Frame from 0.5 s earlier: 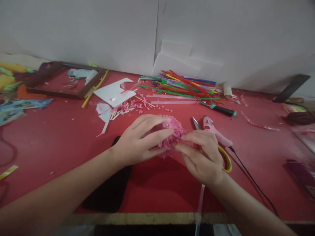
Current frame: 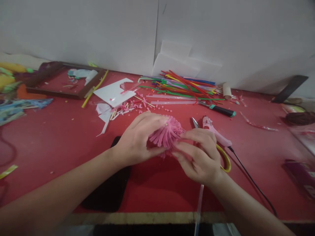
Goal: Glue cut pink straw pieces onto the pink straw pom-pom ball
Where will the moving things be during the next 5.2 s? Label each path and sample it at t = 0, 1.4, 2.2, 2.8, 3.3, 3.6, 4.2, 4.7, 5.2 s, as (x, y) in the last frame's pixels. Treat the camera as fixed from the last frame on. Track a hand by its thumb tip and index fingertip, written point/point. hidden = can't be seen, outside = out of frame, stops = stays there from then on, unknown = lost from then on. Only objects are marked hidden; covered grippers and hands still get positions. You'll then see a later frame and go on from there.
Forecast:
pink hot glue gun: (212, 130) (212, 130) (212, 130) (212, 130) (212, 130) (212, 130) (226, 122) (211, 155) (207, 153)
left hand: (169, 146)/(170, 123) (169, 149)/(168, 120) (166, 149)/(170, 141) (158, 149)/(171, 124) (164, 154)/(173, 126) (166, 155)/(173, 127) (161, 146)/(166, 125) stops
right hand: (177, 149)/(175, 146) (174, 146)/(172, 143) (181, 146)/(176, 148) (182, 146)/(183, 142) (186, 146)/(179, 147) (191, 142)/(187, 140) (218, 130)/(216, 130) (202, 154)/(195, 150) (200, 152)/(198, 149)

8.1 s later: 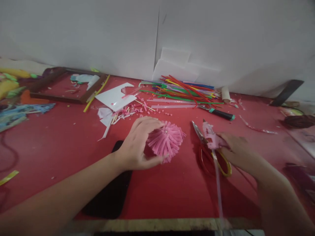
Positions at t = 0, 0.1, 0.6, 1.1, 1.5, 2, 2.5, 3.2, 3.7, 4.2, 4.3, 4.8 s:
cut pink straw piece: hidden hidden (183, 131) (190, 123) (171, 167) (172, 172) (176, 172) (173, 163) (179, 147) (176, 144) (176, 144) (172, 144)
left hand: (165, 155)/(165, 126) (163, 152)/(164, 126) (155, 155)/(166, 128) (157, 164)/(158, 137) (163, 161)/(168, 160) unknown
right hand: (225, 145)/(215, 140) (225, 145)/(215, 139) (183, 133)/(183, 135) (187, 126)/(182, 124) (168, 180)/(177, 171) (180, 175)/(172, 175) (188, 170)/(179, 172) (186, 164)/(179, 164) (187, 153)/(185, 153) (183, 154)/(182, 157) (183, 154)/(180, 155) (184, 151)/(178, 155)

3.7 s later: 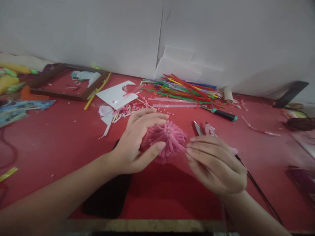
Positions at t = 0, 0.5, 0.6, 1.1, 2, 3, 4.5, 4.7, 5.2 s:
pink straw pom-pom ball: (166, 141) (167, 141) (167, 140) (166, 140) (167, 138) (166, 138) (167, 138) (165, 134) (166, 136)
pink hot glue gun: (213, 133) (213, 133) (213, 133) (213, 133) (213, 133) (213, 133) hidden (217, 161) (209, 161)
cut pink straw piece: (181, 147) (178, 145) (178, 144) (174, 144) (173, 144) (175, 145) hidden hidden hidden
left hand: (162, 143)/(167, 124) (162, 142)/(167, 125) (162, 142)/(167, 125) (163, 142)/(168, 127) (172, 161)/(171, 143) (176, 173)/(171, 144) (166, 149)/(165, 123) (165, 144)/(161, 119) (166, 149)/(166, 123)
right hand: (189, 154)/(188, 154) (185, 154)/(184, 157) (185, 155)/(182, 155) (186, 152)/(180, 155) (188, 153)/(177, 154) (185, 151)/(176, 150) unknown

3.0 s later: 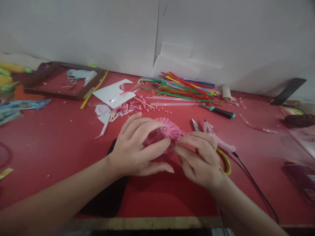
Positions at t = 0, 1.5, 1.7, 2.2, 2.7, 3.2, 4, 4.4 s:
pink hot glue gun: (214, 135) hidden (214, 159) (205, 159) (206, 161) (208, 164) (219, 160) (218, 152)
left hand: (173, 171)/(168, 142) (163, 147)/(162, 121) (162, 143)/(158, 117) (164, 148)/(163, 121) (164, 147)/(162, 121) (163, 145)/(163, 120) stops

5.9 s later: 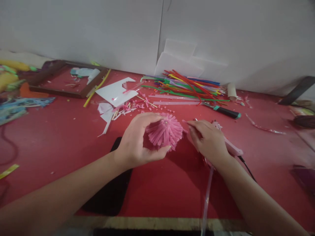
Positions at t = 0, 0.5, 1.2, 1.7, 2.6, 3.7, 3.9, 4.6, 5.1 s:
cut pink straw piece: (190, 126) (202, 123) (176, 155) (175, 168) (177, 166) (176, 135) stops
left hand: (169, 146)/(166, 119) (173, 163)/(168, 125) (173, 165)/(168, 155) (167, 163)/(170, 166) (167, 152)/(163, 158) (174, 154)/(171, 129) (176, 155)/(171, 124) (172, 154)/(171, 134) (172, 152)/(172, 134)
right hand: (192, 127)/(186, 123) (198, 139)/(194, 127) (189, 158)/(177, 156) (182, 170)/(174, 172) (191, 162)/(182, 168) (184, 147)/(178, 145) (185, 148)/(177, 144) (181, 146)/(174, 145) (185, 142)/(178, 143)

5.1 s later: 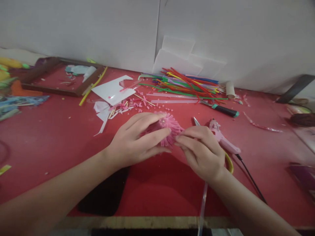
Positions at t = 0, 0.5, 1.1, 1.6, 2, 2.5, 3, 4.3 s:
left hand: (169, 151)/(169, 133) (170, 152)/(168, 134) (172, 157)/(171, 131) (170, 149)/(168, 128) (170, 149)/(168, 135) (170, 150)/(167, 134) (170, 151)/(169, 134) (169, 153)/(170, 121)
right hand: (182, 141)/(175, 142) (180, 139)/(174, 141) (180, 140)/(174, 141) (177, 145)/(173, 143) (174, 146)/(170, 147) (174, 146)/(172, 149) (178, 143)/(176, 144) (184, 146)/(179, 141)

